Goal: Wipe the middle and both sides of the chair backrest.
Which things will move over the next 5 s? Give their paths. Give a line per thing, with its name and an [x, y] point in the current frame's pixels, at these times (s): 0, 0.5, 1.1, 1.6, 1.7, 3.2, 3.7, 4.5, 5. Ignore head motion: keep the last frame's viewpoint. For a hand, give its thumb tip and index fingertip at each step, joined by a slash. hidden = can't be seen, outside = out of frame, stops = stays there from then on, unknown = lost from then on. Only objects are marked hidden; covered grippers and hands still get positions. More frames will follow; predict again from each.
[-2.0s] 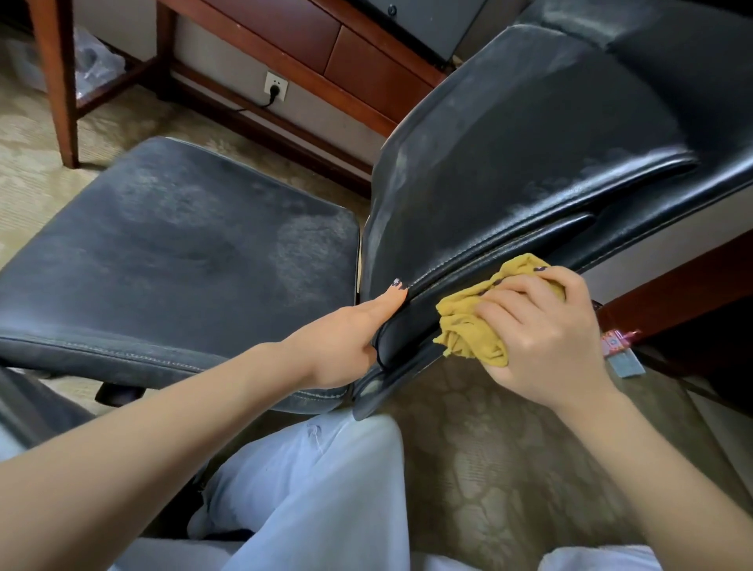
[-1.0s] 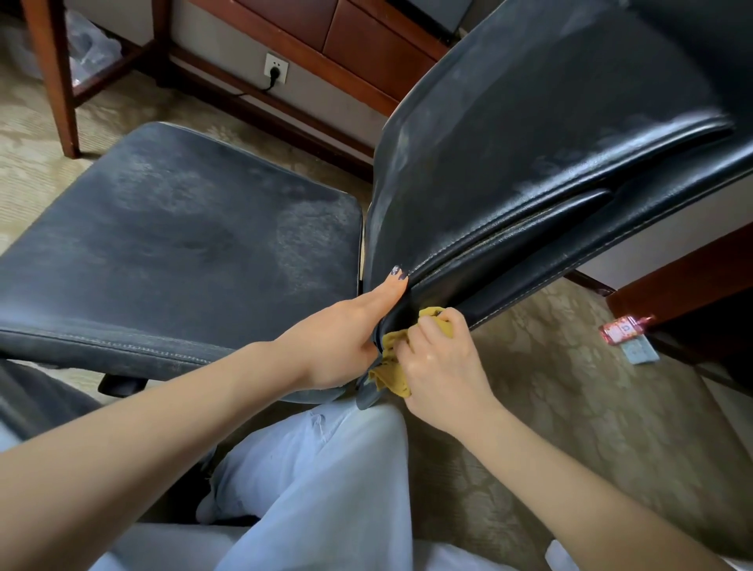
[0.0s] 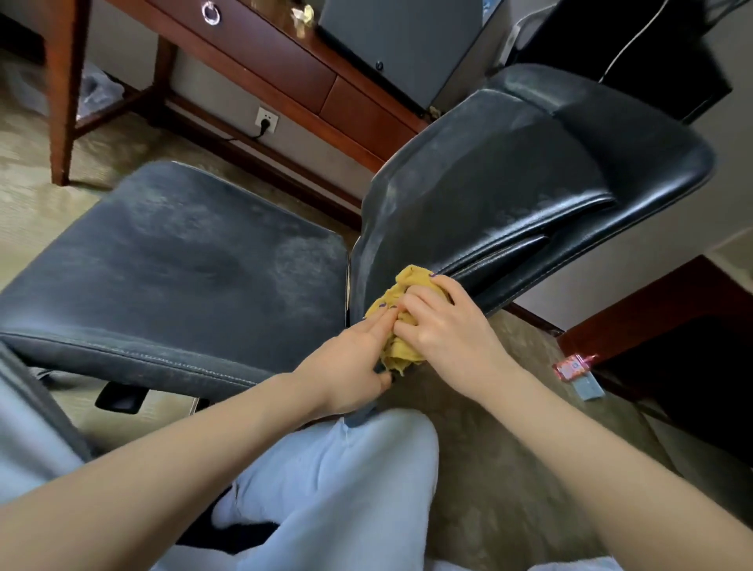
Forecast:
yellow cleaning cloth: [402, 313] [400, 274] [359, 313] [355, 334] [355, 337] [344, 409] [351, 406] [389, 368] [354, 398]
left hand: [395, 368]/[408, 305] [381, 325]/[389, 283] [348, 374]/[365, 343] [281, 380]/[296, 347] [280, 382]/[295, 348] [273, 389]/[294, 349] [272, 391]/[293, 348] stops
right hand: [410, 316]/[411, 331] [397, 314]/[403, 302] [356, 361]/[345, 319] [342, 370]/[344, 340] [343, 371]/[345, 344] [343, 423]/[361, 422] [382, 447]/[382, 436] [406, 390]/[410, 386] [364, 415]/[362, 411]

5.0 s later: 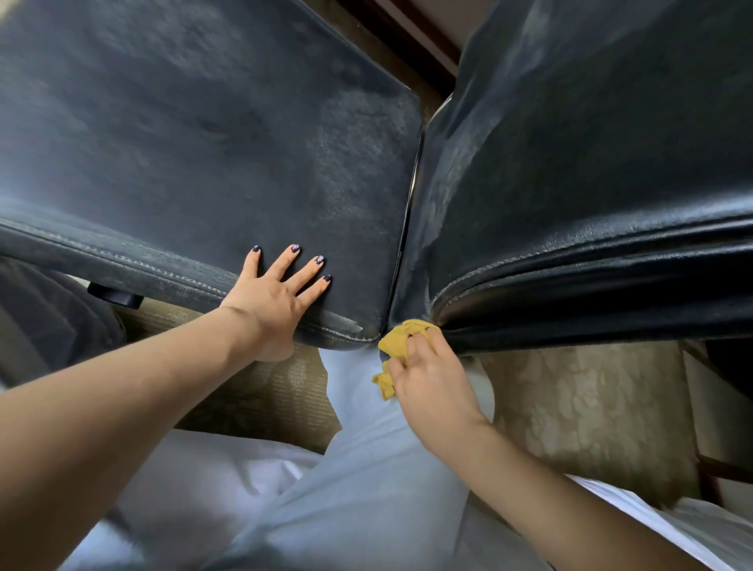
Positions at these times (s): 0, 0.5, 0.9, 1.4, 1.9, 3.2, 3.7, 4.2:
yellow cleaning cloth: [400, 350] [378, 354] [386, 289] [427, 238] [434, 180] [463, 152] [443, 146] [408, 223]
left hand: [293, 327]/[327, 269] [292, 325]/[328, 269] [301, 324]/[329, 270] [289, 252]/[312, 216] [284, 246]/[308, 209] [289, 260]/[309, 207] [292, 256]/[310, 207] [295, 252]/[309, 206]
right hand: [410, 376]/[407, 366] [369, 368]/[379, 367] [400, 282]/[415, 327] [433, 271]/[431, 245] [451, 197]/[441, 180] [474, 172]/[468, 155] [452, 177]/[445, 150] [413, 241]/[422, 206]

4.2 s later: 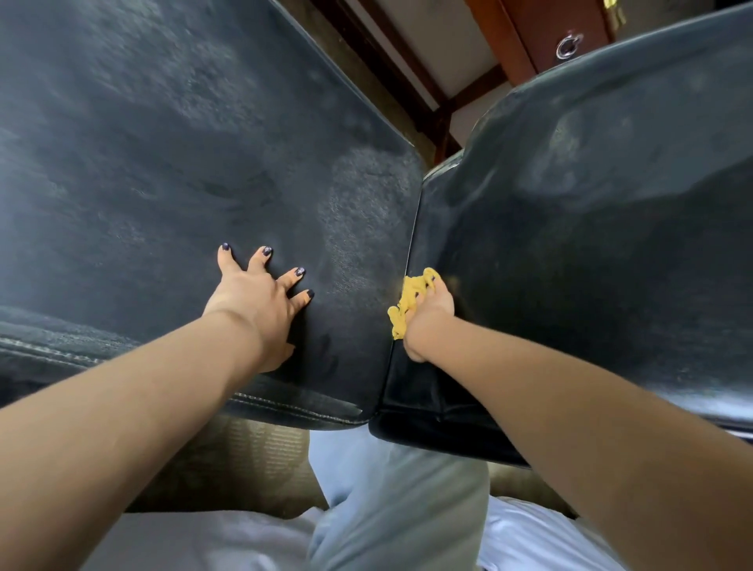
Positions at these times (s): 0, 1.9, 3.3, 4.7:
yellow cleaning cloth: [411, 300] [413, 287] [406, 438] [287, 508]
left hand: [298, 341]/[312, 282] [279, 387]/[310, 282] [284, 381]/[311, 286] [268, 499]/[301, 466]
right hand: [417, 322]/[424, 283] [420, 306]/[427, 272] [403, 472]/[399, 447] [353, 514]/[395, 449]

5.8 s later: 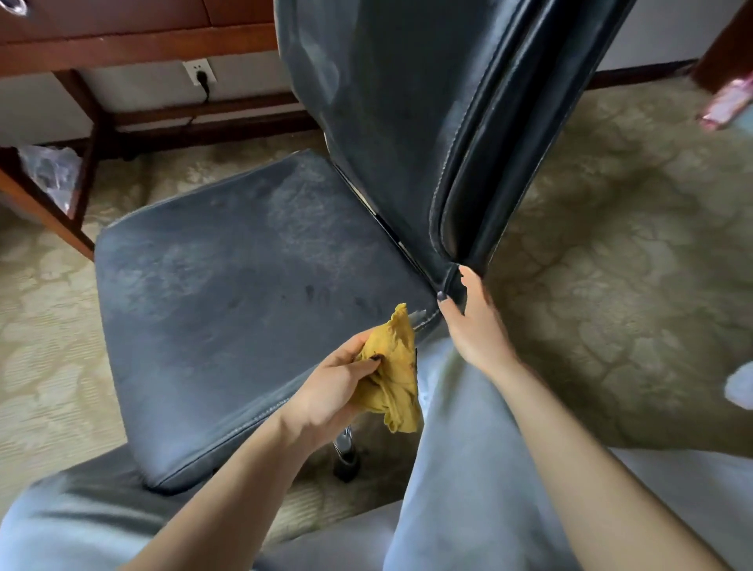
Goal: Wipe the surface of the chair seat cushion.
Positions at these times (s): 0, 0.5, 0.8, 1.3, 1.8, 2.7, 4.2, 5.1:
yellow cleaning cloth: [391, 372] [389, 357] [450, 255] [403, 309] [428, 277] [374, 295] [360, 267] [357, 306]
black leather office chair: [382, 224] [370, 209] stops
left hand: [377, 363]/[402, 336] [351, 356]/[372, 337] [339, 347]/[337, 310] [320, 385]/[327, 321] [314, 391]/[327, 328] stops
right hand: [437, 295]/[457, 263] [383, 352]/[390, 341] [450, 268]/[457, 264] [391, 340]/[382, 316] [422, 286]/[433, 267] [373, 324]/[365, 301] [359, 281]/[344, 274] [348, 336]/[329, 316]

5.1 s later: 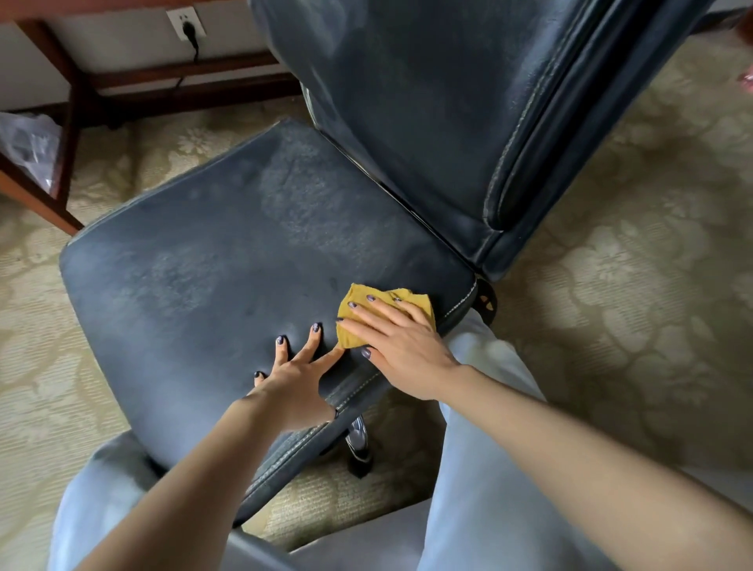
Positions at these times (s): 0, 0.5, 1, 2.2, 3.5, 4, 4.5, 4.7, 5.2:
yellow cleaning cloth: [379, 313] [357, 302] [407, 235] [341, 295] [295, 304] [392, 234] [383, 323] [338, 371] [419, 306]
left hand: [327, 408]/[344, 339] [325, 406]/[345, 338] [325, 406]/[346, 337] [303, 377]/[296, 330] [299, 387]/[300, 334] [292, 375]/[298, 333] [299, 384]/[300, 334] stops
right hand: [369, 348]/[346, 324] [368, 311]/[355, 304] [413, 239]/[414, 230] [356, 312]/[332, 303] [319, 321]/[287, 313] [402, 249]/[387, 225] [386, 352]/[375, 323] [349, 393]/[325, 374] [423, 323]/[416, 301]

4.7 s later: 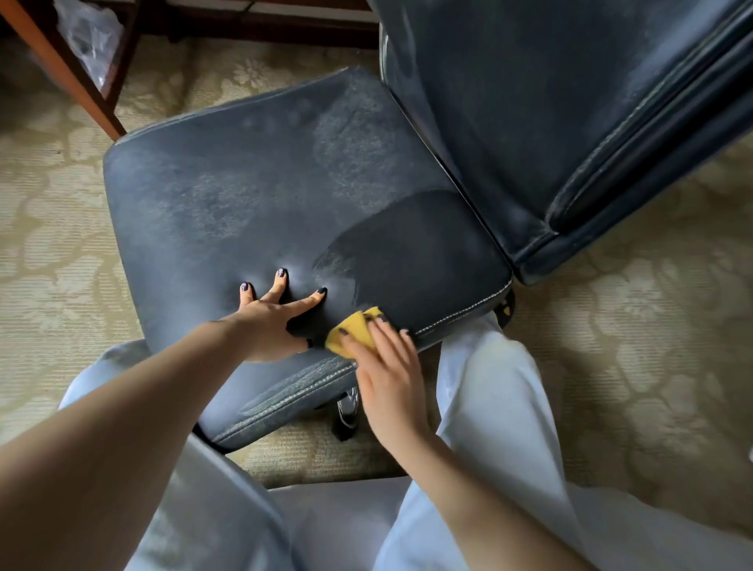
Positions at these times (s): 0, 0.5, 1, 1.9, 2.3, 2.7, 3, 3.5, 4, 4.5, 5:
yellow cleaning cloth: [355, 332] [450, 290] [482, 316] [429, 337] [509, 269] [458, 290] [375, 329] [443, 282] [499, 284] [386, 351] [374, 401]
left hand: [313, 338]/[323, 288] [309, 339]/[322, 287] [311, 340]/[323, 288] [308, 343]/[322, 287] [312, 344]/[323, 287] [310, 346]/[323, 287] [311, 345]/[324, 286] [314, 346]/[323, 286] [310, 345]/[323, 287] [309, 345]/[322, 284] [277, 356]/[284, 285]
right hand: [361, 356]/[342, 332] [449, 306]/[448, 283] [482, 317]/[496, 295] [442, 328]/[440, 306] [506, 289]/[522, 257] [439, 314]/[447, 283] [363, 359]/[350, 331] [443, 304]/[442, 281] [493, 299]/[499, 275] [372, 385]/[379, 351] [378, 396]/[368, 381]

